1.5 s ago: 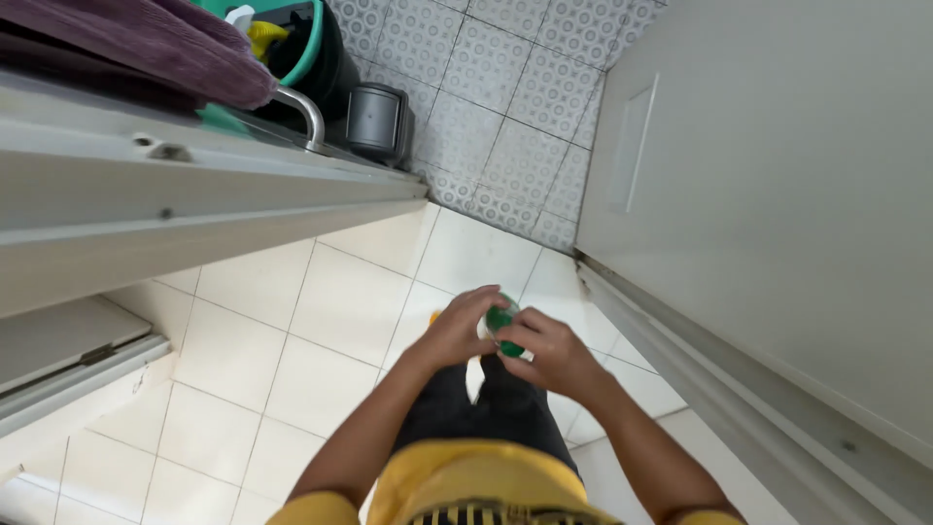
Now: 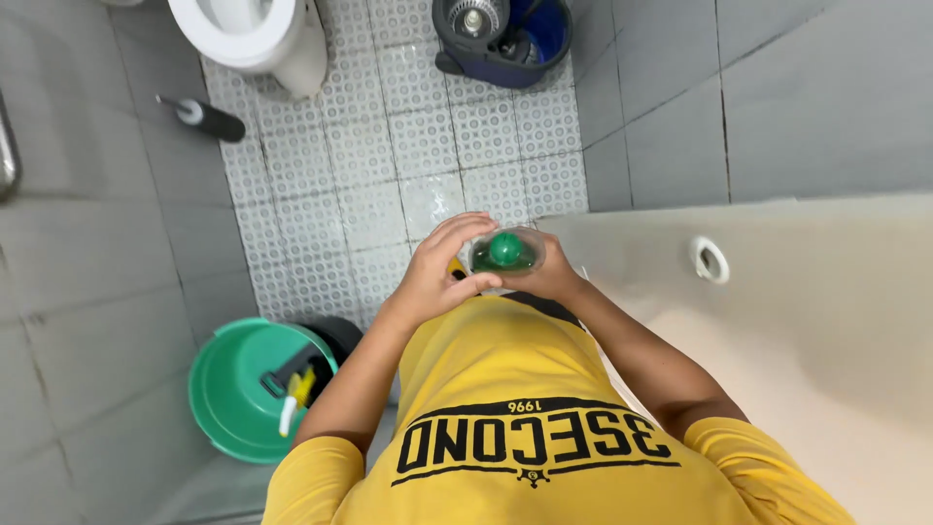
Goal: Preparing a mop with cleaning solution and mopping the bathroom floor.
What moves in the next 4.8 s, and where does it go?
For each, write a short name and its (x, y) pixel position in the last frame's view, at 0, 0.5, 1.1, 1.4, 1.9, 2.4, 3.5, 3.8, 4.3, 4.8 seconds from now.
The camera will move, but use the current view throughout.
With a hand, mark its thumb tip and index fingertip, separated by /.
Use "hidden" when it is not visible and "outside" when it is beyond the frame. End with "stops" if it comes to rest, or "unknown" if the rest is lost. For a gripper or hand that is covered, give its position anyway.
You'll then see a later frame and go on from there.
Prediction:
green dish soap bottle: (506, 252) (475, 138) outside outside outside outside (581, 31) (575, 37) (574, 29) (566, 33)
left hand: (501, 283)/(492, 228) (453, 121)/(456, 81) outside outside outside outside outside outside stops
right hand: (494, 276)/(497, 243) (461, 170)/(466, 134) (480, 44)/(488, 11) outside outside outside (567, 25)/(594, 37) (562, 27)/(585, 45) (561, 20)/(580, 34) (555, 18)/(566, 36)

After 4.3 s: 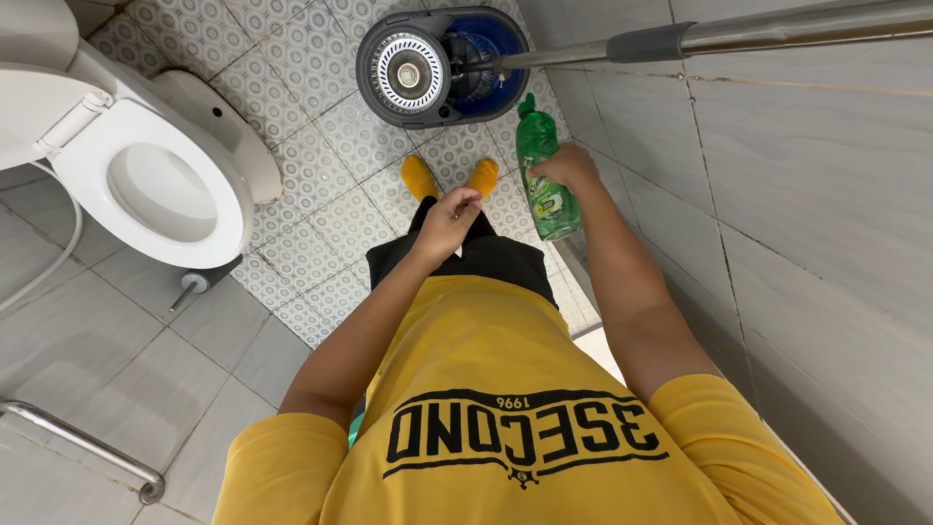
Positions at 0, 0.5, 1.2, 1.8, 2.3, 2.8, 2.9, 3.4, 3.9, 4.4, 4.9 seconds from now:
green dish soap bottle: (545, 172) (537, 178) (528, 188) (527, 189) (536, 174) (530, 174) (531, 174) (530, 187) (436, 237) (261, 373) outside
left hand: (478, 203)/(479, 196) (474, 207)/(475, 200) (470, 213)/(473, 203) (474, 214)/(476, 206) (475, 215)/(475, 207) (473, 214)/(473, 204) (473, 212)/(473, 204) (472, 206)/(472, 191) (432, 245)/(432, 199) (308, 357)/(269, 350) (372, 473)/(344, 483)
right hand: (529, 177)/(552, 163) (522, 175)/(536, 168) (513, 181)/(521, 184) (512, 183)/(519, 187) (519, 170)/(531, 168) (516, 175)/(525, 172) (517, 178)/(524, 173) (515, 205)/(530, 177) (449, 248)/(448, 203) (380, 312)/(351, 266) (423, 385)/(378, 372)

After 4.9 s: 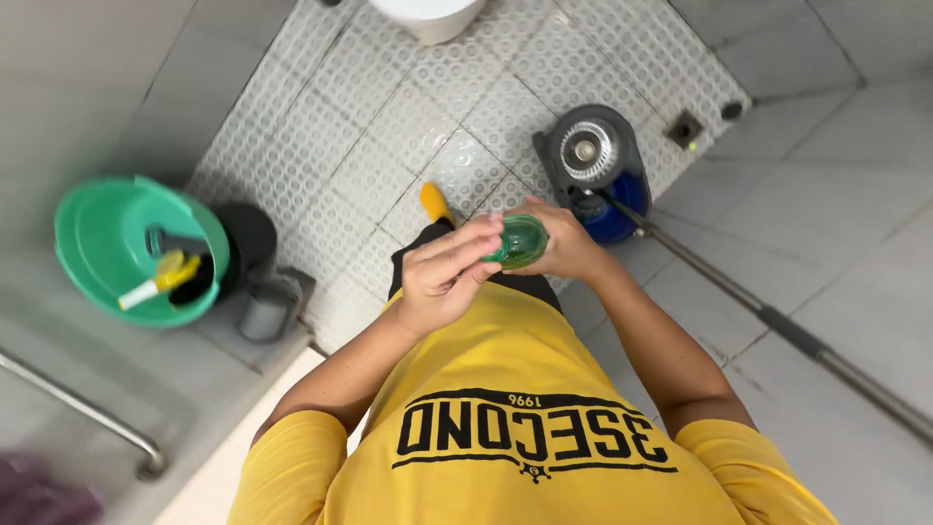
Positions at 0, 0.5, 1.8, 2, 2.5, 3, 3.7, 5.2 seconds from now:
green dish soap bottle: (518, 242) (220, 366) outside (33, 274) (96, 251) (90, 251) (55, 223) hidden
left hand: (497, 262)/(496, 238) (298, 342)/(264, 338) (90, 285)/(51, 282) (106, 271)/(86, 275) (165, 272)/(161, 269) (167, 270)/(165, 267) (191, 263)/(185, 249) (680, 271)/(699, 267)
right hand: (506, 270)/(502, 223) (374, 325)/(353, 287) (154, 277)/(112, 260) (136, 264)/(110, 242) (160, 244)/(149, 224) (164, 253)/(144, 220) (228, 233)/(221, 212) (767, 348)/(785, 371)

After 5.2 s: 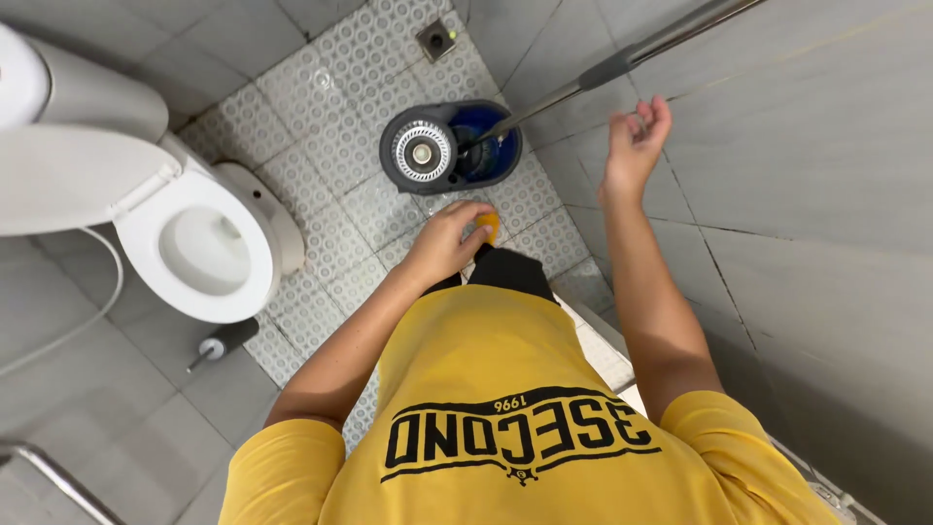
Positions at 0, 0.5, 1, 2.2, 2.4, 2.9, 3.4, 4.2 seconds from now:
spin mop with steel handle: (605, 70) (513, 81) (452, 155) (272, 173) (212, 130) (215, 125) (177, 90) (122, 40)
blue and grey spin mop bucket: (450, 147) (450, 147) (450, 147) (266, 59) (187, 7) outside outside (336, 100)
left hand: (489, 230)/(491, 210) (527, 118)/(511, 71) (490, 113)/(476, 110) (198, 149)/(206, 165) (193, 152)/(201, 168) (190, 135)/(204, 148) (143, 100)/(154, 114) (86, 44)/(97, 60)
right hand: (619, 117)/(652, 101) (534, 52)/(544, 35) (461, 147)/(459, 119) (289, 146)/(293, 149) (287, 140)/(285, 143) (281, 136)/(279, 134) (265, 109)/(269, 108) (224, 79)/(232, 74)

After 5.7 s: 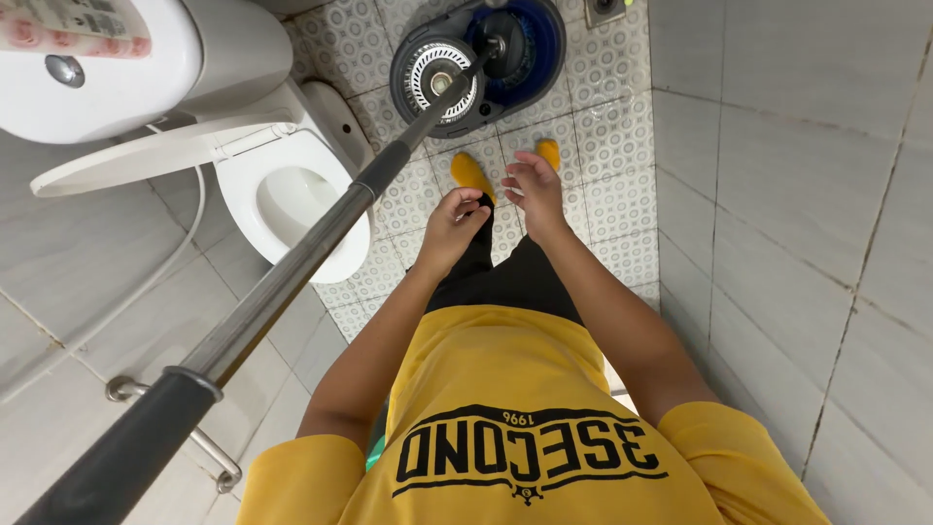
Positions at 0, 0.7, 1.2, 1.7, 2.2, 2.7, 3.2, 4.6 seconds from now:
blue and grey spin mop bucket: (478, 63) (478, 63) (478, 63) (478, 63) (477, 71) (474, 80) stops
small black drain plug: (485, 108) (485, 108) (485, 108) (485, 108) (499, 109) (512, 110) (524, 111) hidden
left hand: (486, 211)/(481, 197) (519, 266)/(518, 255) (495, 233)/(493, 224) (478, 155)/(474, 147) (476, 128)/(474, 111) (474, 125)/(474, 109) (481, 127)/(476, 112) (492, 125)/(467, 103)
right hand: (517, 168)/(515, 155) (535, 222)/(532, 211) (513, 172)/(514, 163) (484, 112)/(485, 106) (486, 105)/(486, 103) (491, 101)/(490, 97) (529, 108)/(525, 115) (484, 108)/(483, 108)

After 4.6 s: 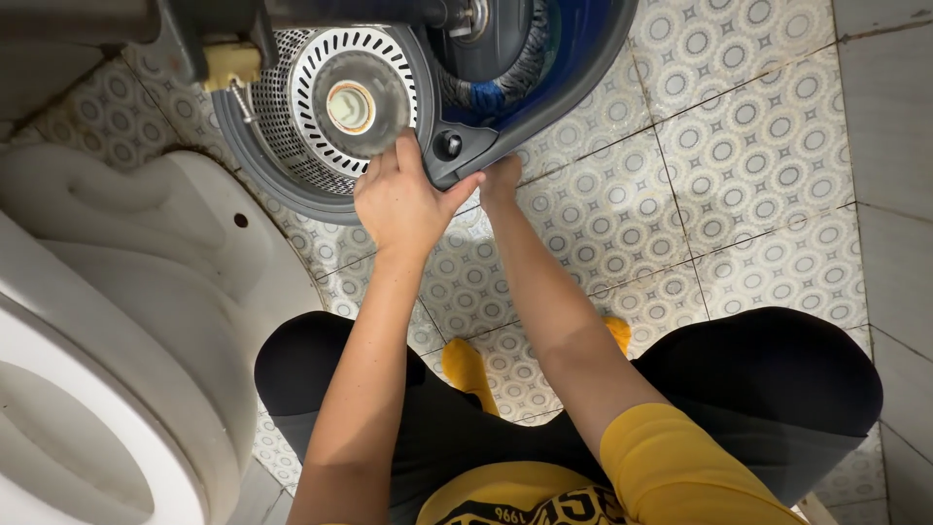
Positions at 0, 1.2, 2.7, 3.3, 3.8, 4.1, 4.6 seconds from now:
blue and grey spin mop bucket: (423, 80) (413, 51) (410, 37) (408, 26) (413, 26) (415, 27) (406, 18)
left hand: (483, 179)/(410, 138) (477, 164)/(400, 106) (482, 151)/(407, 93) (479, 151)/(407, 94) (481, 142)/(407, 92) (481, 149)/(409, 95) (482, 153)/(410, 98)
right hand: (483, 148)/(482, 147) (482, 127)/(471, 124) (491, 120)/(475, 126) (466, 108)/(454, 105) (478, 121)/(469, 116) (484, 127)/(477, 121) (532, 142)/(549, 132)

